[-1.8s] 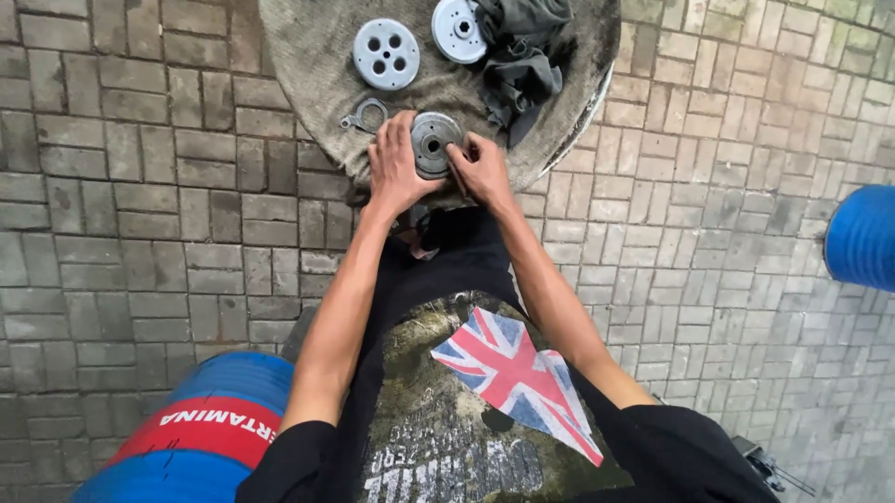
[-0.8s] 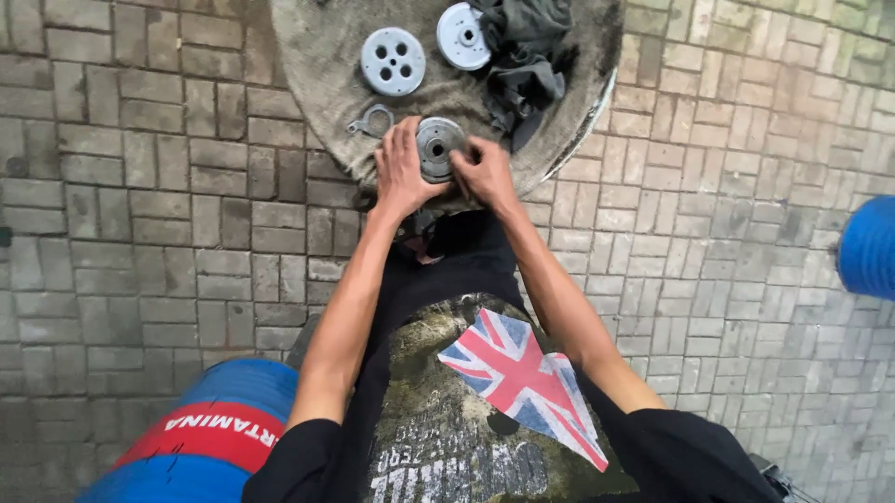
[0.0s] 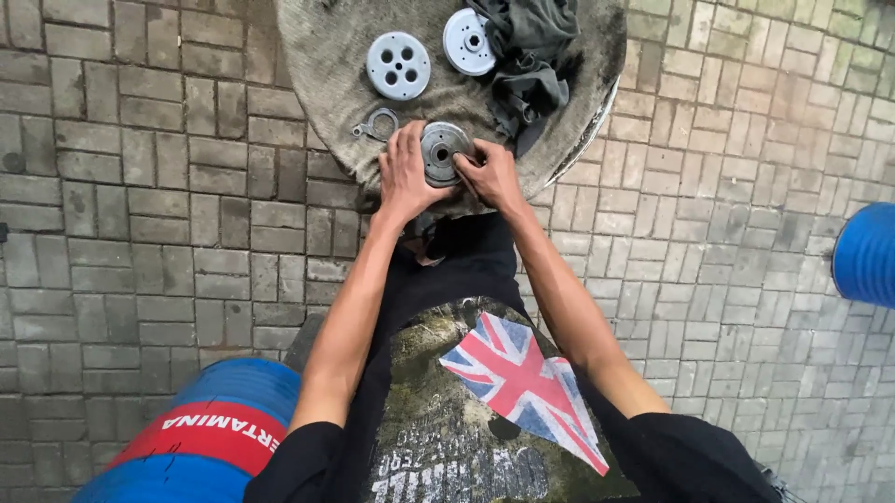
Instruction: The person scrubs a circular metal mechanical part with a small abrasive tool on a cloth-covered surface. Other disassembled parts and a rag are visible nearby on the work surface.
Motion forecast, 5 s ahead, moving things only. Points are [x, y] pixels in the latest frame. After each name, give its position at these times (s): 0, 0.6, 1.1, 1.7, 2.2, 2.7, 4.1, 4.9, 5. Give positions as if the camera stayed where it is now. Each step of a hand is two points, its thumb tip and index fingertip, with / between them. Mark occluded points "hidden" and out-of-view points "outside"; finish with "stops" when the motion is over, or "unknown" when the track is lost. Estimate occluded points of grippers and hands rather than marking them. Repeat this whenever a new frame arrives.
small piece of sandpaper: [466, 163] [466, 148] [482, 169] [470, 158] [465, 144] [467, 153] [477, 149] [449, 125] [457, 131]
right hand: [456, 154]/[472, 166] [454, 142]/[474, 151] [473, 167]/[476, 165] [454, 154]/[478, 152] [453, 139]/[473, 137] [454, 150]/[475, 146] [470, 147]/[479, 140] [438, 129]/[457, 121] [445, 133]/[467, 125]

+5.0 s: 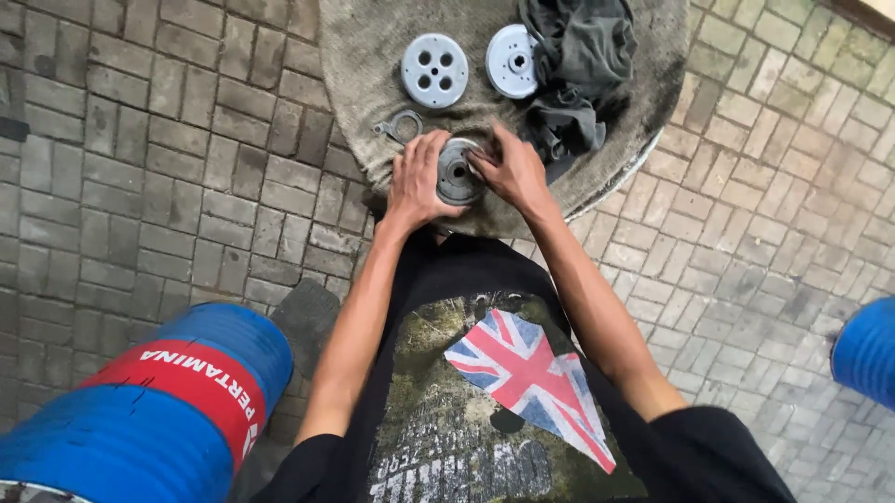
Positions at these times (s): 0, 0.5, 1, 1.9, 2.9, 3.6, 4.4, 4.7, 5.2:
right hand: [465, 154]/[490, 150] [465, 149]/[486, 146] [461, 144]/[481, 141] [467, 148]/[491, 146] [472, 151]/[490, 148] [462, 154]/[485, 143] [453, 148]/[465, 139] stops

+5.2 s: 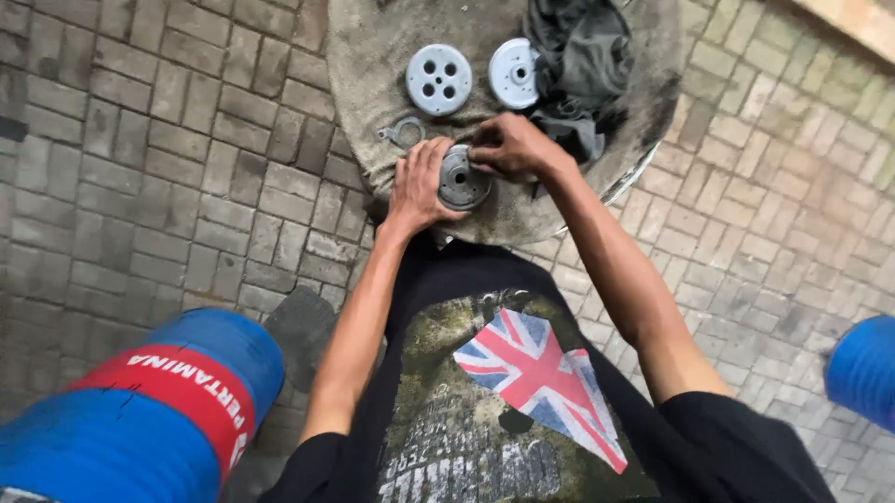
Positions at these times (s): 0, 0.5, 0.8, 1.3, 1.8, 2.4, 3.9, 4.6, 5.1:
small piece of sandpaper: [477, 162] [474, 164] [470, 161] [474, 161] [477, 159] [469, 159] [481, 167] [502, 224] [490, 203]
right hand: [465, 156]/[468, 147] [463, 157]/[470, 146] [458, 156]/[468, 145] [461, 157]/[468, 145] [462, 155]/[466, 145] [459, 157]/[472, 145] [466, 161]/[481, 150] [498, 217]/[502, 216] [483, 193]/[499, 195]

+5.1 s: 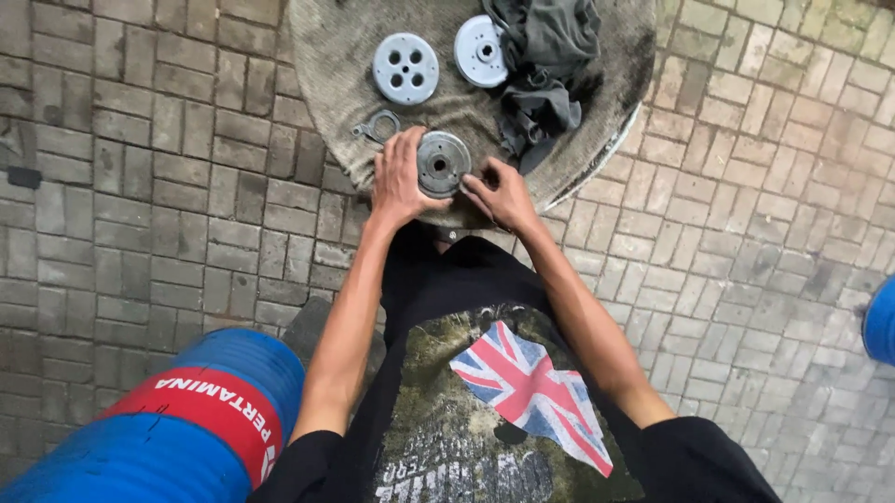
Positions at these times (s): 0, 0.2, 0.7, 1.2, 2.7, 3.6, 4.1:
small piece of sandpaper: [473, 189] [476, 177] [471, 169] [459, 167] [459, 183] [462, 170] [454, 186]
right hand: [464, 179]/[481, 180] [472, 175]/[480, 170] [463, 168]/[460, 164] [440, 199]/[463, 149] [458, 208]/[444, 175] [460, 195]/[449, 160] [458, 215]/[442, 181]

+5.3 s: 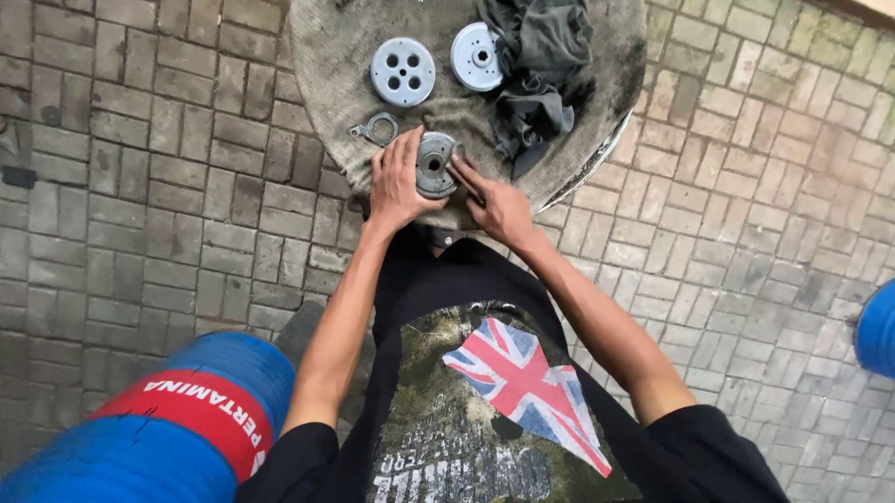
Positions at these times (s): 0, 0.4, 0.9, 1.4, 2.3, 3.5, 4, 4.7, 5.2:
small piece of sandpaper: [461, 169] [462, 168] [452, 186] [461, 189] [446, 175] [437, 179] [452, 155] [450, 155] [438, 174]
right hand: [465, 201]/[448, 150] [464, 205]/[447, 150] [461, 226]/[440, 177] [467, 222]/[452, 181] [458, 217]/[447, 182] [452, 231]/[432, 174] [461, 198]/[449, 150] [461, 203]/[449, 155] [447, 220]/[434, 172]

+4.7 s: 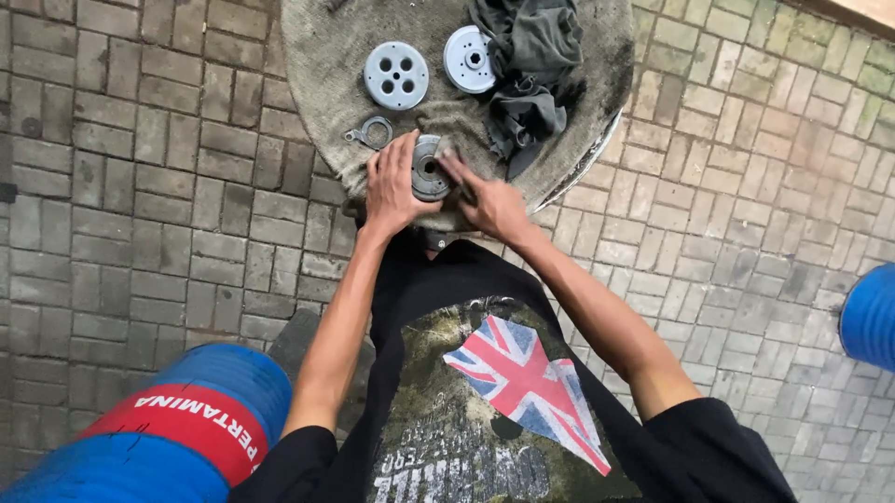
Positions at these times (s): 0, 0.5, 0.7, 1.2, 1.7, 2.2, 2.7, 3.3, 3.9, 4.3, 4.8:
small piece of sandpaper: [447, 158] [436, 178] [444, 164] [437, 175] [448, 158] [438, 175] [438, 172] [437, 176] [445, 166] [437, 180] [441, 174]
right hand: [459, 206]/[447, 158] [446, 223]/[433, 175] [449, 211]/[439, 164] [448, 219]/[437, 174] [450, 201]/[444, 156] [441, 220]/[432, 175] [441, 212]/[434, 170] [446, 223]/[436, 182] [437, 204]/[438, 171] [436, 212]/[438, 193] [443, 207]/[437, 172]

